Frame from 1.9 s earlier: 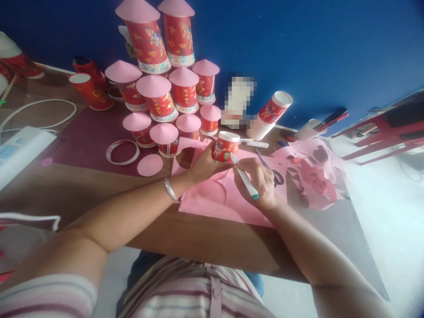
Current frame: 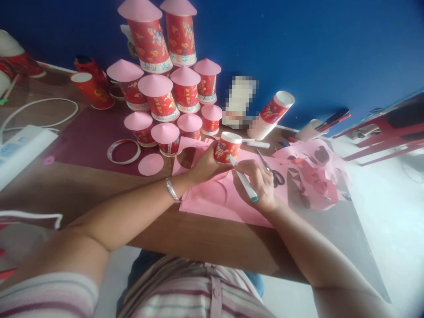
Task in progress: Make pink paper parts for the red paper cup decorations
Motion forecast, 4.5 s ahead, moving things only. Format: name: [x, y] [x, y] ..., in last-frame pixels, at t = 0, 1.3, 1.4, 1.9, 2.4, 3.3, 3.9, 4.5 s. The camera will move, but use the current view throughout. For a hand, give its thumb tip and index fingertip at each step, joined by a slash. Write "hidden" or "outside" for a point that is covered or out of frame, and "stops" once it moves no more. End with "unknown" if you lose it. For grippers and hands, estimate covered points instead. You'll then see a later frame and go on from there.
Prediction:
white marker with green end: [244, 181] [243, 181] [243, 181] [243, 181] [247, 181] [245, 184] [253, 166] [248, 166]
left hand: [241, 167]/[228, 146] [242, 166]/[229, 145] [242, 165]/[228, 145] [241, 166]/[226, 146] [240, 166]/[227, 145] [241, 166]/[227, 146] [239, 160]/[226, 144] [240, 158]/[231, 144]
right hand: [237, 171]/[231, 169] [235, 172]/[230, 171] [236, 172]/[230, 171] [237, 172]/[230, 171] [239, 170]/[233, 171] [236, 173]/[230, 172] [246, 162]/[239, 157] [240, 163]/[236, 157]

